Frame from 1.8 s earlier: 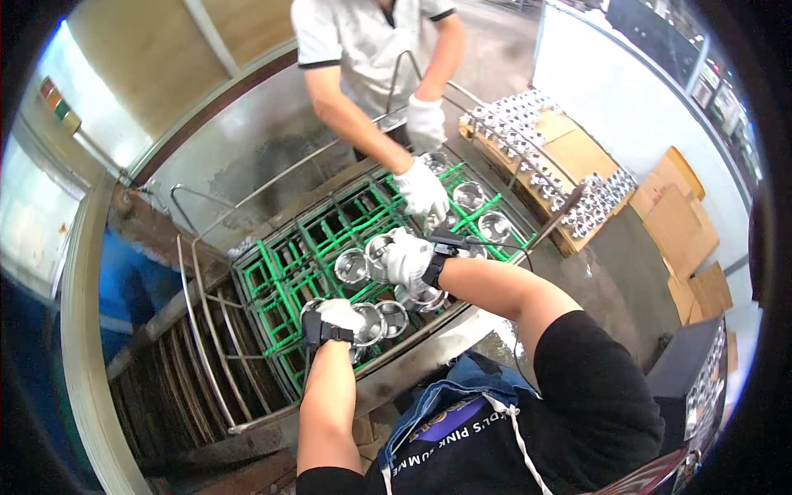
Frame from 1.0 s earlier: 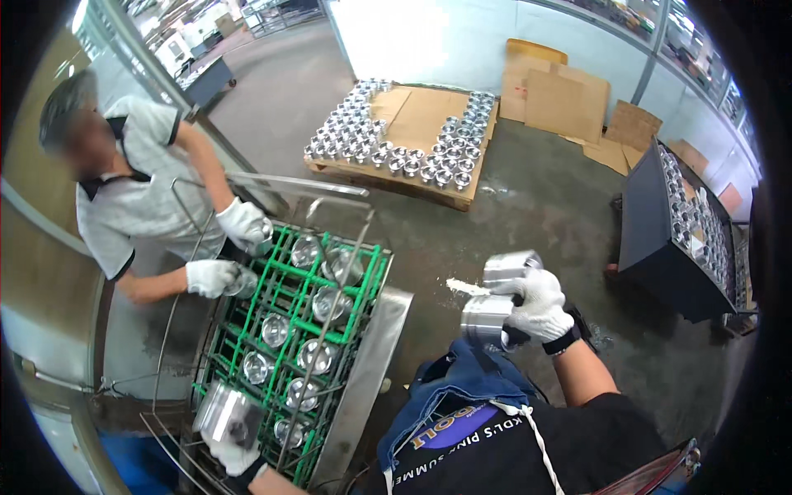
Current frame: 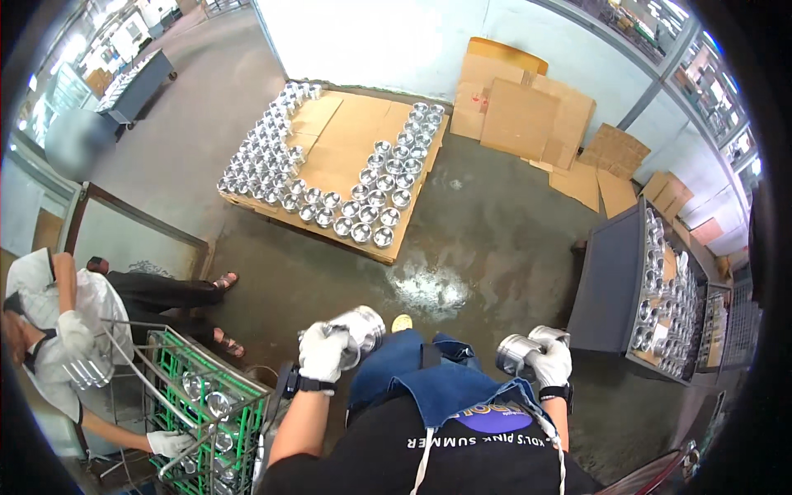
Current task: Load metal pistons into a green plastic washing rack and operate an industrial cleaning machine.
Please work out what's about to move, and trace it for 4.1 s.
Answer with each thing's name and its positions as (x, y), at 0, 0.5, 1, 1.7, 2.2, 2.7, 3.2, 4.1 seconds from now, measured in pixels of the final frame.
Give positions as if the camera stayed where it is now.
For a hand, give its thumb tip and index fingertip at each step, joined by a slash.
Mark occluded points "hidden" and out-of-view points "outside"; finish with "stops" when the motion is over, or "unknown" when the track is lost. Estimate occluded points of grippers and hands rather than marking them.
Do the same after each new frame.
pair of metal pistons: (350, 337) (414, 221) (397, 180) (402, 127) (399, 149) (393, 145) stops
pair of metal pistons: (531, 349) (556, 282) (530, 142) (495, 90) (463, 92) (402, 112) (400, 119) (400, 119)
left hand: (346, 335)/(343, 332) (412, 219)/(408, 211) (404, 173)/(394, 175) (404, 115)/(397, 122) (400, 142)/(399, 151) (396, 134)/(393, 144) (446, 134)/(429, 147) (505, 186)/(509, 199)
right hand: (530, 353)/(537, 340) (557, 286)/(559, 281) (532, 143)/(534, 144) (497, 89)/(500, 91) (467, 92)/(466, 92) (402, 113)/(403, 112) (419, 115)/(412, 110) (438, 110)/(440, 110)

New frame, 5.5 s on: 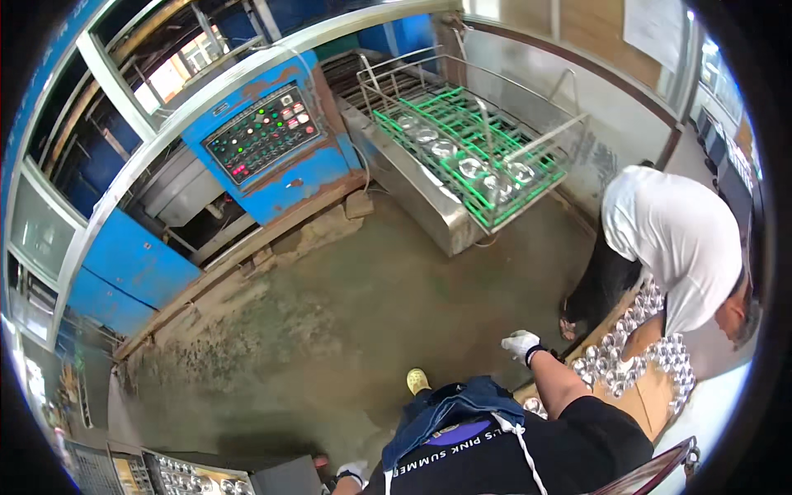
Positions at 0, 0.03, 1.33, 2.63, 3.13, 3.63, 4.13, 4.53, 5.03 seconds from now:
metal piston: hidden hidden (417, 111) (417, 91) stops
metal piston: hidden hidden (433, 122) (425, 145) (432, 112) (435, 129) stops
metal piston: hidden hidden (455, 132) hidden hidden (445, 160) (453, 128) stops
metal piston: hidden hidden (495, 214) (495, 214) (495, 214) (495, 214) (495, 214) (495, 214) (474, 216)
left hand: (369, 463)/(363, 464) (366, 455)/(360, 456) (410, 124)/(405, 124) (433, 121)/(430, 115) (437, 125)/(435, 125) stops
right hand: (502, 343)/(508, 344) (498, 341)/(505, 339) (413, 142)/(434, 120) (407, 151)/(421, 159) (422, 121)/(426, 123) (428, 163)/(438, 172) (441, 130)/(447, 131) (467, 156)/(472, 163) (462, 183)/(468, 188)

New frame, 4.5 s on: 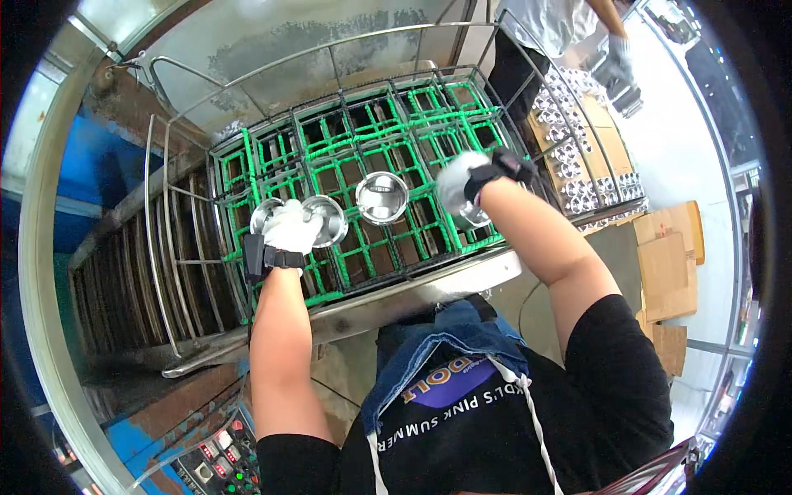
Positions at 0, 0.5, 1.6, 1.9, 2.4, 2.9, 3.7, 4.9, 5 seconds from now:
metal piston: (269, 219) (272, 216) (273, 219) (291, 208) (558, 345) (585, 304) (634, 228) (626, 178) (623, 176)
metal piston: (322, 222) (327, 218) (322, 221) (315, 217) (509, 335) (575, 310) (632, 238) (630, 182) (627, 180)
metal piston: (381, 198) (381, 198) (391, 189) (585, 342) (610, 349) (623, 346) (656, 326) (673, 229) (673, 230)
metal piston: (470, 210) (472, 223) (452, 148) (600, 278) (630, 347) (636, 351) (662, 336) (680, 231) (679, 231)
left hand: (320, 217)/(297, 214) (322, 214)/(299, 213) (317, 216)/(297, 212) (295, 213)/(287, 208) (511, 330)/(489, 303) (569, 302)/(564, 297) (629, 234)/(623, 230) (628, 182)/(620, 182) (627, 180)/(618, 180)
right hand: (456, 203)/(458, 199) (471, 227)/(468, 220) (413, 184)/(420, 161) (591, 311)/(580, 264) (612, 351)/(615, 341) (625, 351)/(626, 344) (658, 330)/(656, 333) (676, 232)/(675, 233) (676, 232)/(674, 234)

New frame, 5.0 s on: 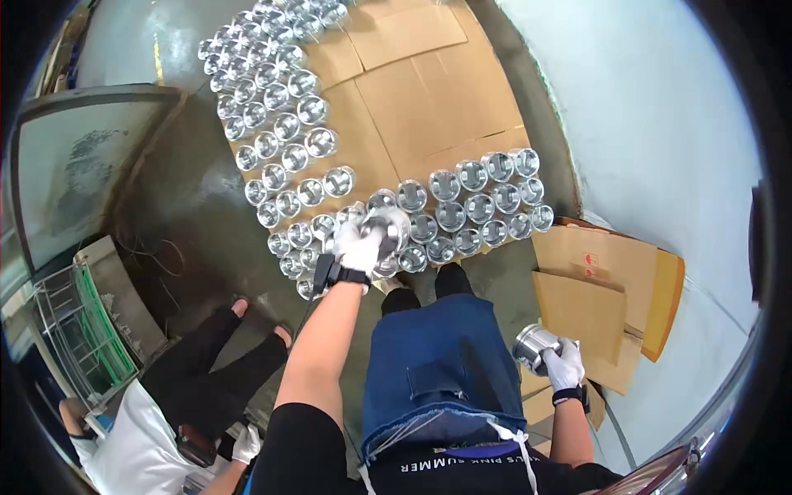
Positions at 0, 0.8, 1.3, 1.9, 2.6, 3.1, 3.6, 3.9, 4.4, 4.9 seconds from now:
metal piston: (351, 233) (367, 172) (370, 174) (370, 174) (370, 174) (370, 174) (370, 174) (370, 174) hidden hidden
metal piston: (385, 229) (398, 163) (399, 164) (399, 164) (399, 164) (399, 164) (399, 164) (399, 164) hidden hidden
metal piston: (535, 348) (487, 197) (432, 157) (430, 159) (430, 159) (430, 159) (430, 159) (430, 159) hidden hidden
metal piston: (563, 350) (517, 183) (463, 145) (459, 150) (459, 150) (459, 150) (459, 150) (459, 150) hidden hidden
left hand: (381, 230)/(364, 226) (399, 177)/(379, 167) (411, 353)/(389, 332) (394, 336)/(385, 314) unknown
right hand: (549, 352)/(557, 341) (505, 198)/(508, 181) (439, 153)/(452, 149) (492, 314)/(502, 310) (490, 329)/(495, 321) (523, 307)/(529, 308) (503, 290)/(514, 282) (479, 330)/(491, 322) (374, 361)/(382, 343) (328, 350)/(319, 338)

